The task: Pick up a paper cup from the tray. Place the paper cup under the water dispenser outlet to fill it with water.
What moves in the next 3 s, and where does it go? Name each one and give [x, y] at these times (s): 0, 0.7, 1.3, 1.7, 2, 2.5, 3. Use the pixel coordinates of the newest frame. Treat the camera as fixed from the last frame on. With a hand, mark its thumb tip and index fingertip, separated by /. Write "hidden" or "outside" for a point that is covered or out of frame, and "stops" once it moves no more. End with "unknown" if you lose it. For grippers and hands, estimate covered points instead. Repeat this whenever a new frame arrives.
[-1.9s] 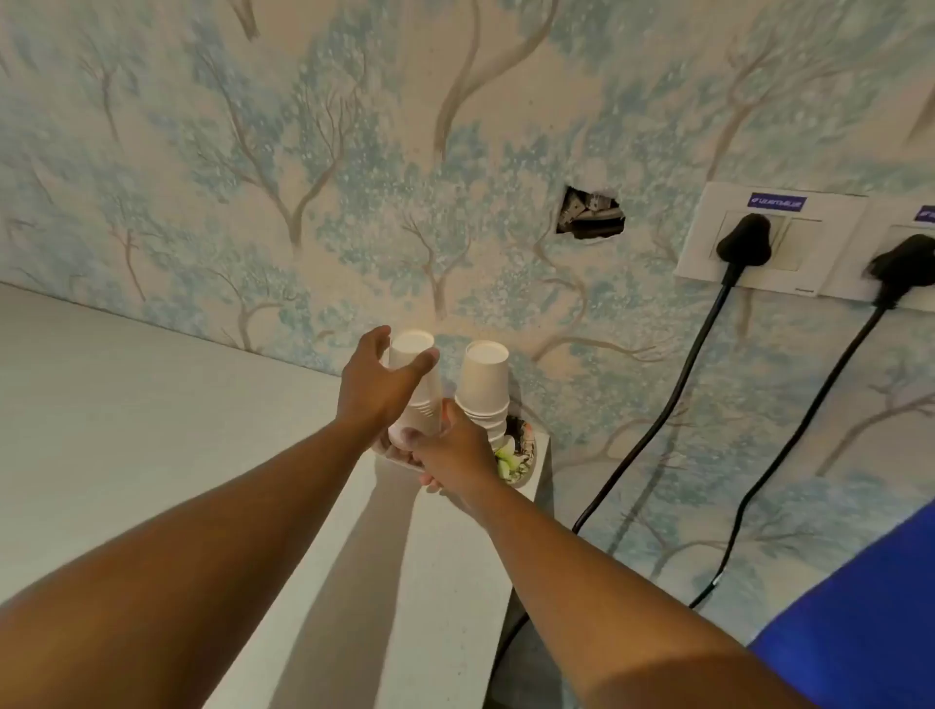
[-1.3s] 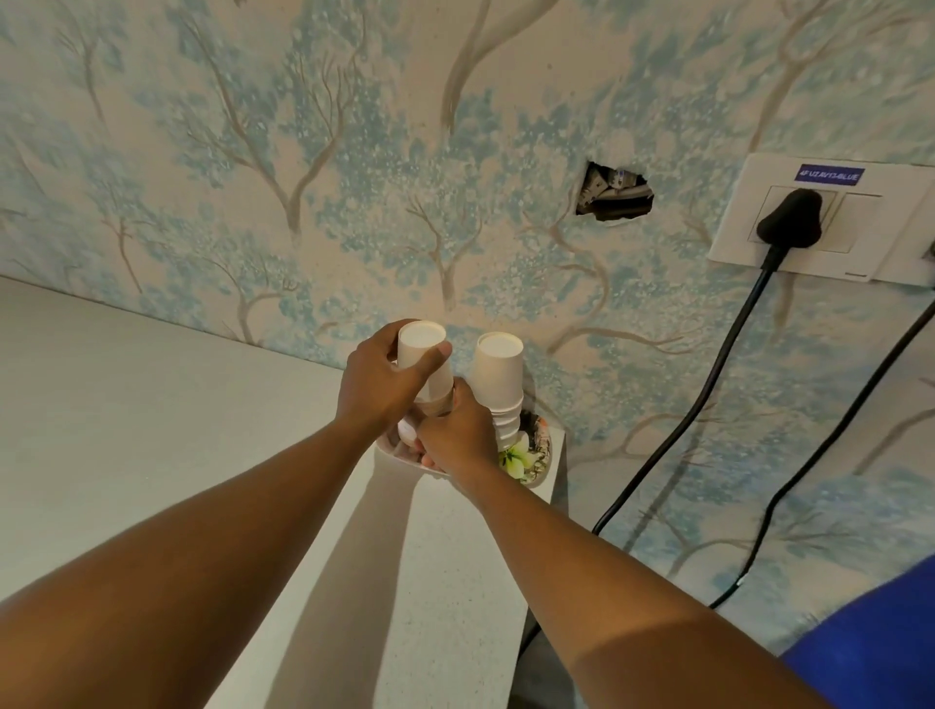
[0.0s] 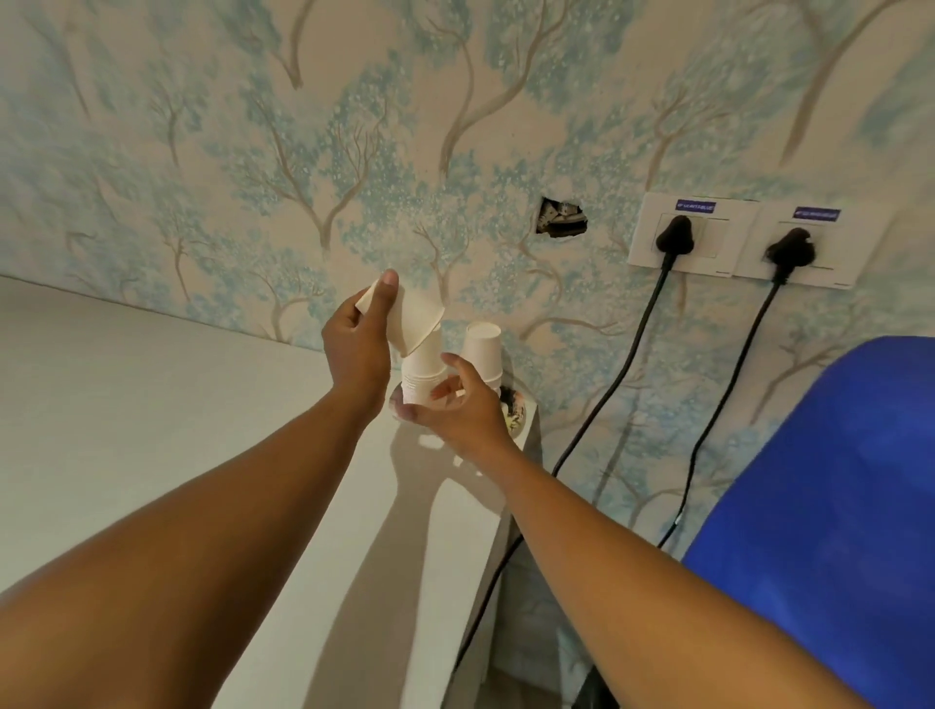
white paper cup: [402, 316] [459, 448] [546, 635] outside outside outside outside
left hand: [390, 277]/[396, 294] [423, 389]/[436, 405] [505, 585]/[532, 617] [632, 708]/outside outside outside outside
right hand: [396, 405]/[440, 357] [424, 522]/[490, 414] outside/[585, 574] outside outside outside outside

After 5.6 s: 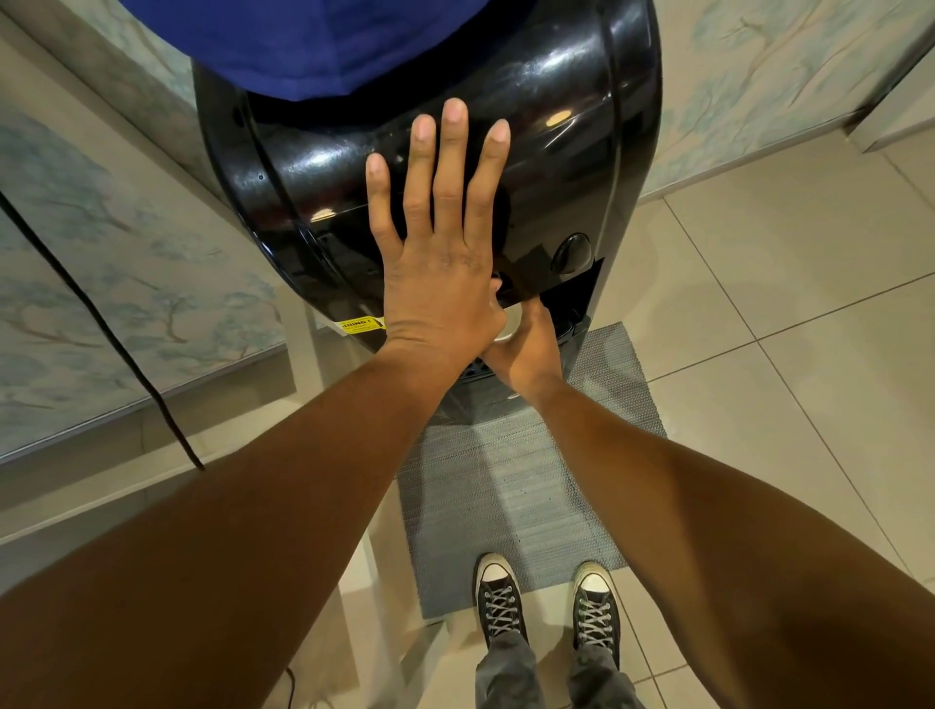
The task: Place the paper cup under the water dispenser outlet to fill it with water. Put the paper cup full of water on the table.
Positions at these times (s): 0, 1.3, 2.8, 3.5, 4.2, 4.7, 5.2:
white paper cup: [507, 320] [507, 326] [518, 351] [557, 327] [584, 107] hidden hidden
left hand: [488, 272]/[481, 128] [483, 273]/[481, 126] [525, 259]/[481, 128] [559, 202]/[481, 96] [816, 139]/outside unknown
right hand: [464, 331]/[498, 286] [477, 339]/[509, 299] [490, 383]/[519, 323] [507, 377]/[549, 289] [507, 214]/[570, 28] outside unknown

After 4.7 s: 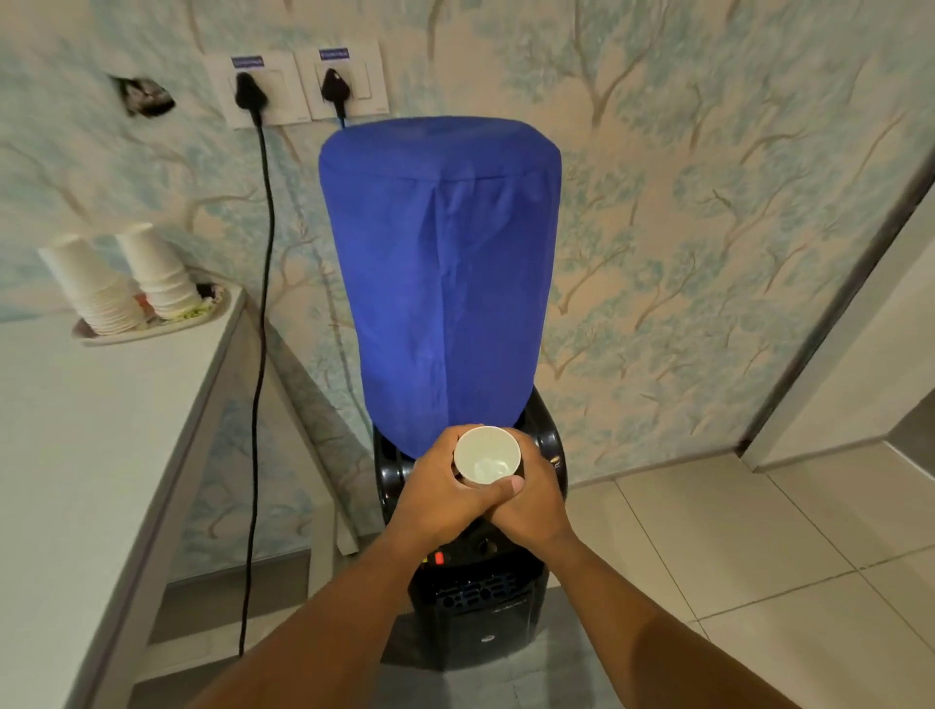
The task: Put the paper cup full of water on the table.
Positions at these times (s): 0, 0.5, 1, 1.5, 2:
white paper cup: [486, 458] [389, 420] [234, 409] [73, 443] outside
left hand: [520, 483]/[485, 431] [421, 446]/[387, 397] [272, 429]/[229, 378] [109, 456]/[55, 407] [27, 482]/outside
right hand: [460, 485]/[486, 432] [373, 465]/[392, 399] [212, 463]/[246, 388] [70, 499]/[88, 417] outside/[5, 447]

